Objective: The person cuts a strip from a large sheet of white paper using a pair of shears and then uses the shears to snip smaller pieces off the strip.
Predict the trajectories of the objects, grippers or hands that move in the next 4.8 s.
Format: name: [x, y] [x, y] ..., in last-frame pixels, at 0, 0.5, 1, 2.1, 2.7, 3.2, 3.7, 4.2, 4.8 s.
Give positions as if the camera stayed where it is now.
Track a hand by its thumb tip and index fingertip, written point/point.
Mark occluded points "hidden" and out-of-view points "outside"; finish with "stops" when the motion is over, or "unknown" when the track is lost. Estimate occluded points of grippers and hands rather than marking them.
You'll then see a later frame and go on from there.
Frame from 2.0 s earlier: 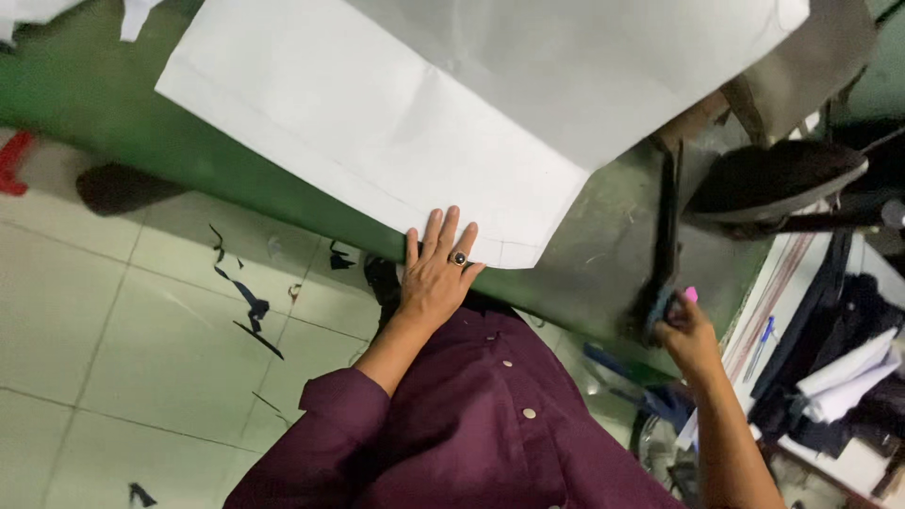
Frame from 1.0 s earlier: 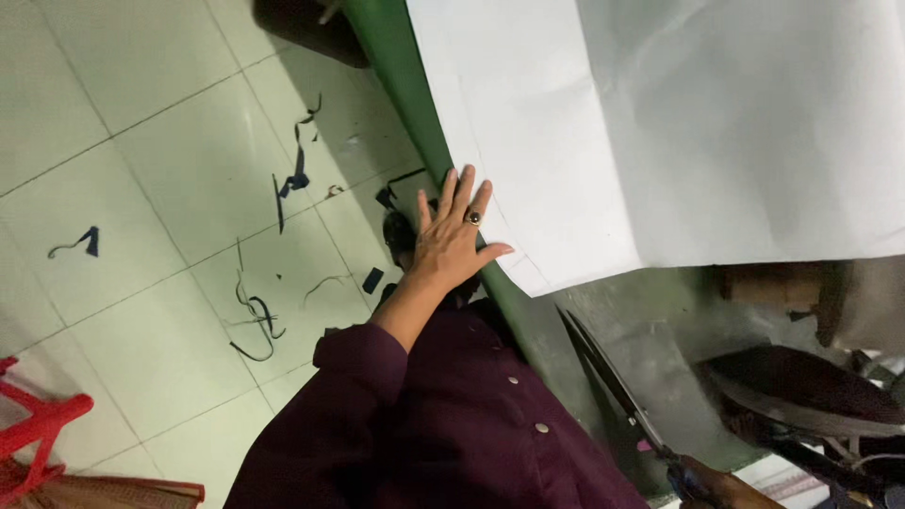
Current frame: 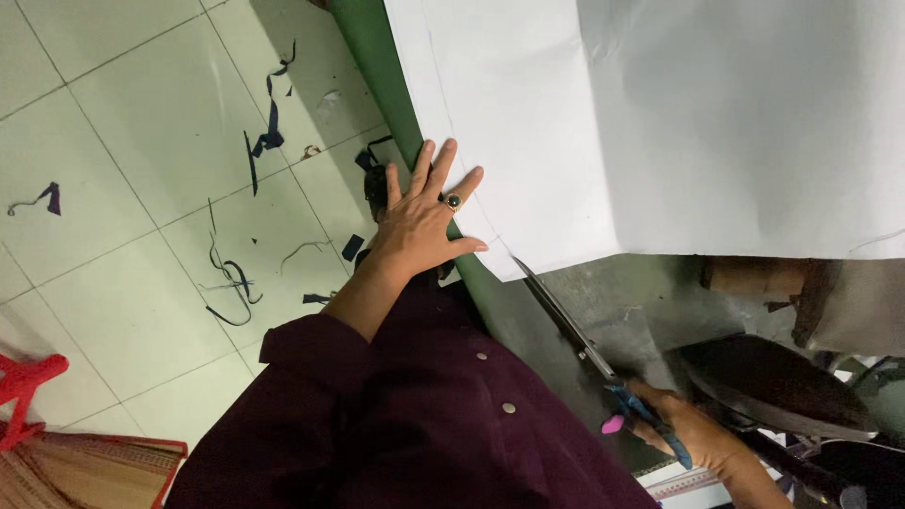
large shears with blue handles: [594, 356] [594, 352] [599, 354] [591, 348] [583, 334] [573, 324] [561, 318] [537, 300] [527, 291]
left hand: [484, 248]/[481, 169] [484, 247]/[480, 167] [485, 247]/[480, 167] [485, 246]/[482, 166] [488, 249]/[465, 155] [459, 198]/[465, 159] [460, 197]/[464, 157] [449, 188]/[465, 159] [436, 94]/[437, 32]
right hand: [626, 423]/[607, 390] [627, 418]/[606, 387] [631, 421]/[611, 395] [622, 404]/[621, 406] [620, 411]/[607, 370] [599, 395]/[588, 378] [595, 404]/[574, 371] [546, 367]/[542, 344] [522, 357]/[525, 318]

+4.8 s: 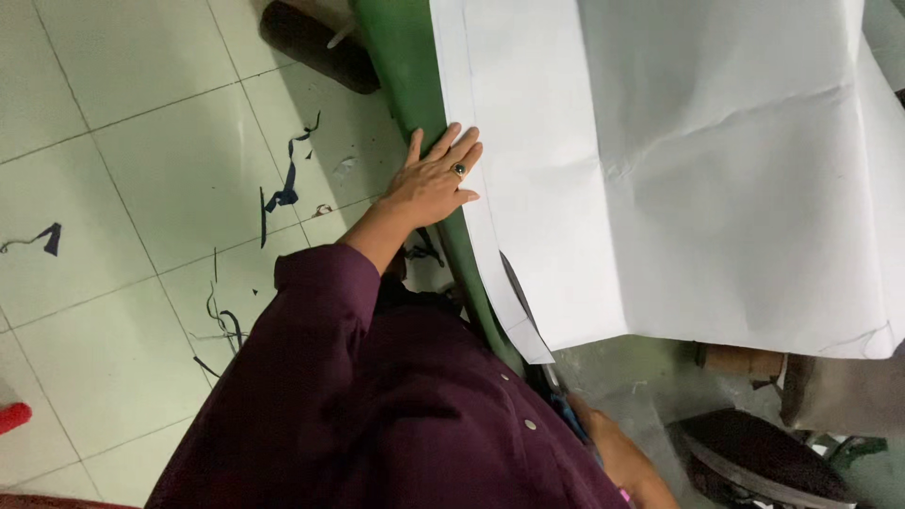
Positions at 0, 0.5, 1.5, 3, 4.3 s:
large shears with blue handles: [547, 365] [538, 347] [514, 270] [495, 200] [495, 200]
left hand: [476, 192]/[479, 143] [476, 194]/[478, 144] [477, 186]/[483, 153] [462, 142]/[470, 105] [459, 140]/[468, 101]
right hand: [547, 428]/[544, 389] [530, 404]/[528, 371] [529, 407]/[533, 411] [459, 356]/[466, 337] [480, 281]/[483, 245]

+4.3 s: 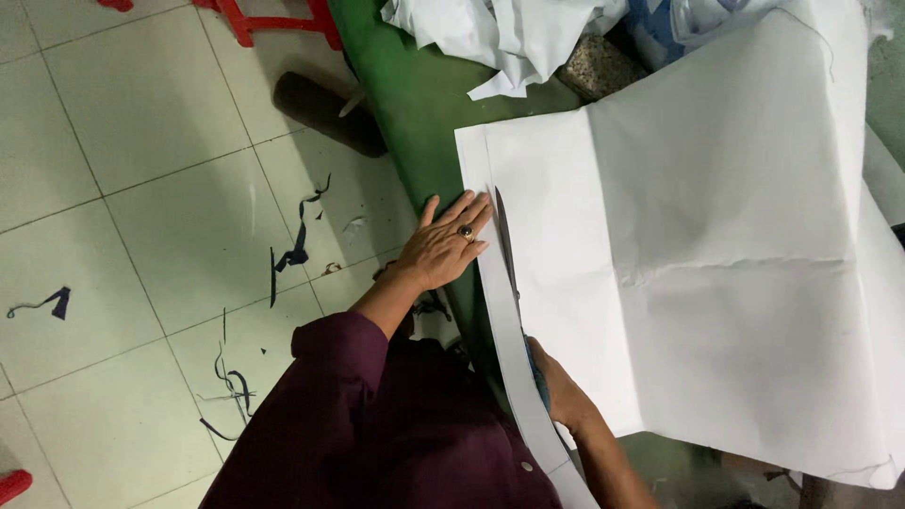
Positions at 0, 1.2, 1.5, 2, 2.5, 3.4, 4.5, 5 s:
large shears with blue handles: [518, 300] [514, 270] [514, 268] [510, 248] [509, 239] [508, 230] [627, 408] [613, 447]
long white paper strip: [506, 328] [506, 328] [506, 328] [506, 328] [506, 328] [506, 328] hidden [504, 306]
left hand: [483, 243]/[491, 207] [473, 176]/[473, 138] [473, 175]/[473, 138] [475, 176]/[474, 141] [475, 175]/[474, 140] [475, 177]/[475, 141] [482, 213]/[505, 214] [453, 262]/[462, 251]
right hand: [507, 385]/[506, 341] [505, 355]/[504, 318] [500, 360]/[507, 326] [501, 326]/[510, 304] [504, 317]/[506, 308] [506, 298]/[505, 293] [606, 466]/[624, 454] outside/[617, 494]

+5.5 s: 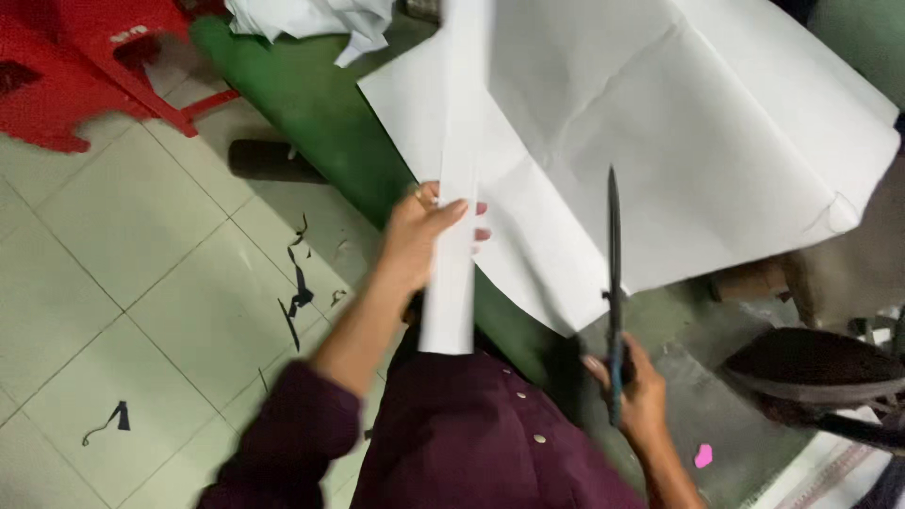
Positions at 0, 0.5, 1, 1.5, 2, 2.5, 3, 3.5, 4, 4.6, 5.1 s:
large shears with blue handles: [615, 297] [598, 268] [609, 221] [581, 330] [569, 316] [570, 315] [570, 315] [570, 316] [571, 317] [577, 324] [585, 335]
long white paper strip: [458, 163] [488, 198] [507, 173] [487, 107] [496, 110] [502, 114] stops
left hand: [462, 207]/[443, 196] [503, 220]/[493, 215] [549, 279]/[540, 239] [530, 225]/[514, 161] [535, 227]/[519, 164] [536, 230]/[525, 167] [537, 229]/[526, 166] [539, 231]/[527, 168] [540, 233]/[528, 170] [537, 215]/[518, 156] [523, 202]/[509, 143]
right hand: [588, 364]/[611, 338] [561, 338]/[573, 312] [564, 302]/[580, 274] [600, 412]/[581, 388] [579, 407]/[577, 395] [582, 406]/[577, 396] [582, 405]/[577, 395] [583, 405]/[569, 381] [591, 402]/[573, 368] [596, 407]/[583, 369] [602, 416]/[591, 386]

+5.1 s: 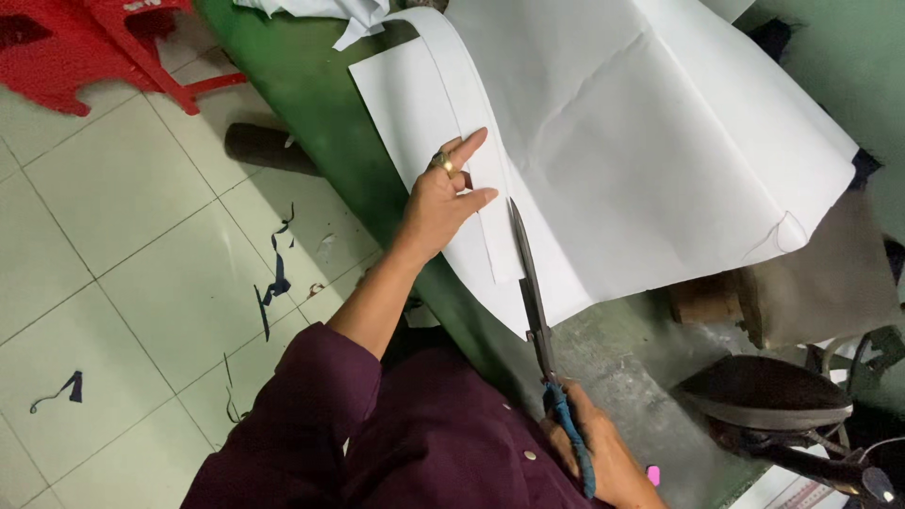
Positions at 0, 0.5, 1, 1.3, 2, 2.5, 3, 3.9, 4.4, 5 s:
long white paper strip: [468, 99] [470, 107] [475, 122] [480, 134] [480, 149] [481, 166] [491, 176] [498, 199] [498, 203] [496, 210]
left hand: [490, 193]/[481, 134] [495, 207]/[488, 151] [500, 229]/[491, 173] [507, 243]/[500, 189] [498, 217]/[489, 169] [501, 212]/[494, 158] [508, 223]/[502, 168] [516, 249]/[508, 189] [512, 233]/[502, 178] [503, 217]/[491, 159]
right hand: [547, 419]/[541, 388] [545, 419]/[543, 389] [547, 418]/[547, 407] [544, 412]/[539, 385] [551, 419]/[547, 384] [553, 424]/[545, 396] [553, 425]/[548, 389] [554, 433]/[549, 379] [551, 417]/[548, 387] [544, 421]/[544, 387]

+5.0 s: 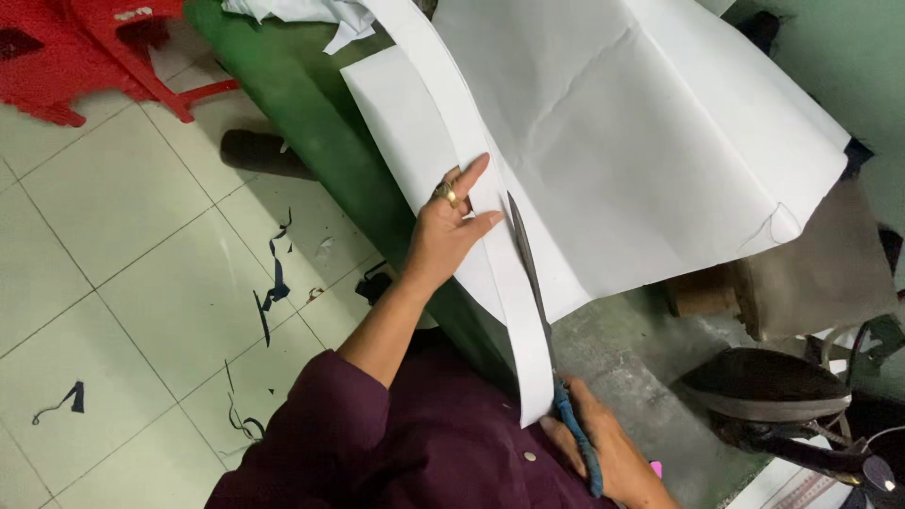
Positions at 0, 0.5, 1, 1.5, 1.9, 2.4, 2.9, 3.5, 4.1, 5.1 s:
large shears with blue handles: [549, 336] [549, 333] [551, 329] [553, 331] [556, 334] [556, 330] [555, 324] [561, 314] [564, 320] [549, 311]
long white paper strip: [489, 209] [492, 209] [504, 234] [512, 253] [513, 251] [520, 267] [523, 278] [534, 305] [535, 313] [522, 319]
left hand: [497, 216]/[483, 159] [501, 226]/[490, 170] [512, 251]/[501, 191] [518, 261]/[509, 204] [498, 201]/[484, 151] [504, 212]/[489, 153] [507, 219]/[494, 163] [524, 243]/[517, 185] [516, 210]/[505, 163] [509, 208]/[492, 156]
right hand: [543, 419]/[542, 385] [552, 422]/[547, 384] [555, 414]/[550, 377] [562, 426]/[557, 375] [567, 421]/[559, 378] [562, 418]/[552, 371] [565, 421]/[562, 372] [569, 396]/[561, 367] [569, 404]/[562, 373] [557, 403]/[553, 354]

